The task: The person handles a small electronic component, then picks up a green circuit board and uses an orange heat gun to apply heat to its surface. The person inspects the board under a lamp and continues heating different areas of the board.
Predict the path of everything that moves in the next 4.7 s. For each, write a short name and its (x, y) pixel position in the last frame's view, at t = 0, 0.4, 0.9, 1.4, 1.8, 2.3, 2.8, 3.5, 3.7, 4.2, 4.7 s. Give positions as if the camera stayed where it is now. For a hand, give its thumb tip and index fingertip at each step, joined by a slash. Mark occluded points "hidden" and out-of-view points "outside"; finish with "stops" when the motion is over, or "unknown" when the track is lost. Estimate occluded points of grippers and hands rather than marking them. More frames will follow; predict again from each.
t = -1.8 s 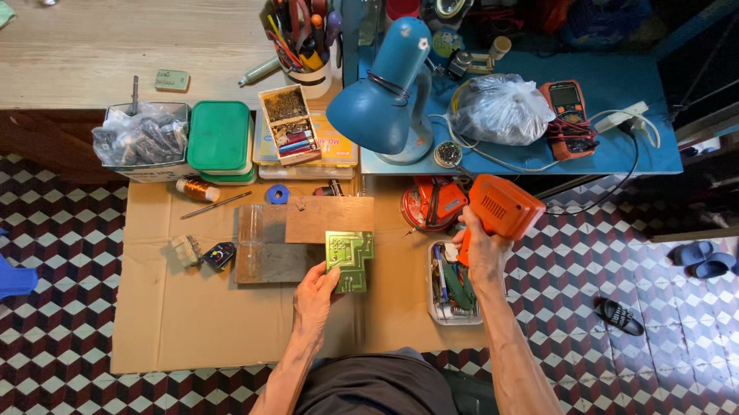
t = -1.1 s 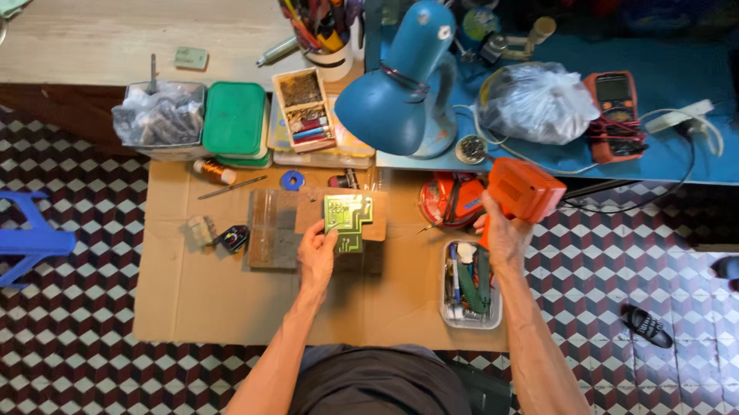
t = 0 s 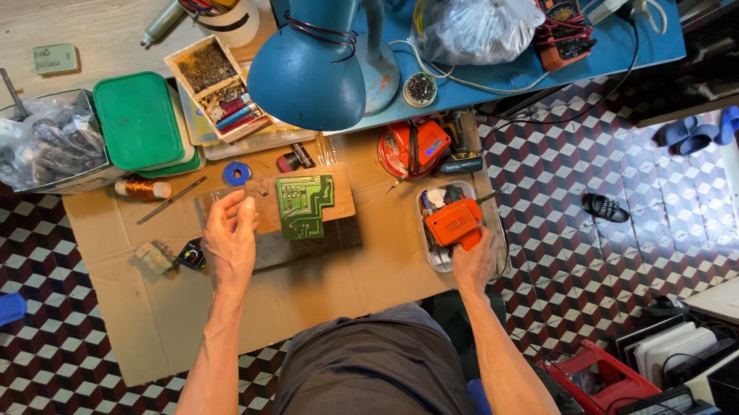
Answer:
orange soldering heat gun: (454, 225) (458, 220) (439, 220) stops
small round flux tin: (420, 89) (420, 89) (420, 89) (367, 107) (320, 123) (254, 146) (267, 155) (257, 149) (249, 141) (240, 135) (241, 134)
left hand: (249, 201)/(241, 195) (222, 193)/(228, 185) (194, 149)/(190, 145) (189, 139)/(186, 134) (186, 116)/(184, 107) (224, 107)/(228, 100) (217, 112)/(223, 103) (207, 96)/(214, 92) (214, 84)/(209, 85) (213, 107)/(221, 103) (218, 102)/(224, 103)
right hand: (459, 244)/(480, 228) (463, 240)/(489, 226) (384, 154)/(418, 129) (397, 90)/(442, 71) (381, 131)/(415, 113) (250, 164)/(265, 123) (262, 174)/(274, 131) (253, 167)/(265, 125) (245, 161)/(256, 117) (232, 155)/(246, 107) (235, 156)/(247, 109)

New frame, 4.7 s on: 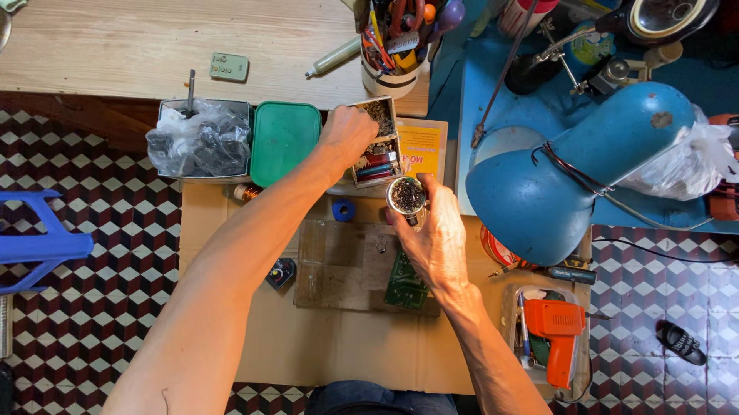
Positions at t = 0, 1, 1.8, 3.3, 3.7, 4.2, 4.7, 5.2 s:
small round flux tin: (408, 196) (409, 192) (412, 198) (412, 216) (429, 232) (433, 225) (435, 220) (431, 218)
left hand: (358, 135)/(363, 137) (357, 127)/(365, 127) (408, 181)/(404, 177) (418, 225)/(412, 215) (332, 128)/(337, 118) (338, 129)/(345, 124) (341, 129)/(348, 125) (344, 129)/(350, 132)
right hand: (391, 214)/(423, 175) (399, 210)/(425, 173) (399, 213)/(429, 171) (403, 232)/(425, 191) (416, 245)/(448, 207) (419, 242)/(453, 203) (421, 236)/(455, 199) (416, 234)/(448, 196)

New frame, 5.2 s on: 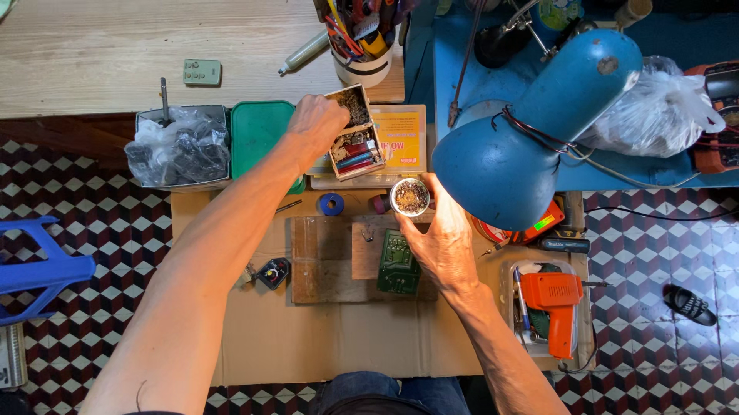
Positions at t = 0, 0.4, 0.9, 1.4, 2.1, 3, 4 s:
small round flux tin: (410, 197) (405, 194) (398, 188) (398, 187) (447, 221) (497, 237) (559, 176)
left hand: (324, 123)/(331, 125) (326, 120)/(332, 120) (328, 114)/(330, 109) (385, 176)/(381, 171) (447, 229)/(451, 217) (501, 246)/(504, 241) (550, 177)/(545, 172)
right hand: (399, 215)/(426, 174) (395, 213)/(422, 172) (391, 206)/(414, 165) (391, 204)/(414, 163) (436, 236)/(460, 195) (486, 257)/(513, 217) (542, 188)/(579, 156)

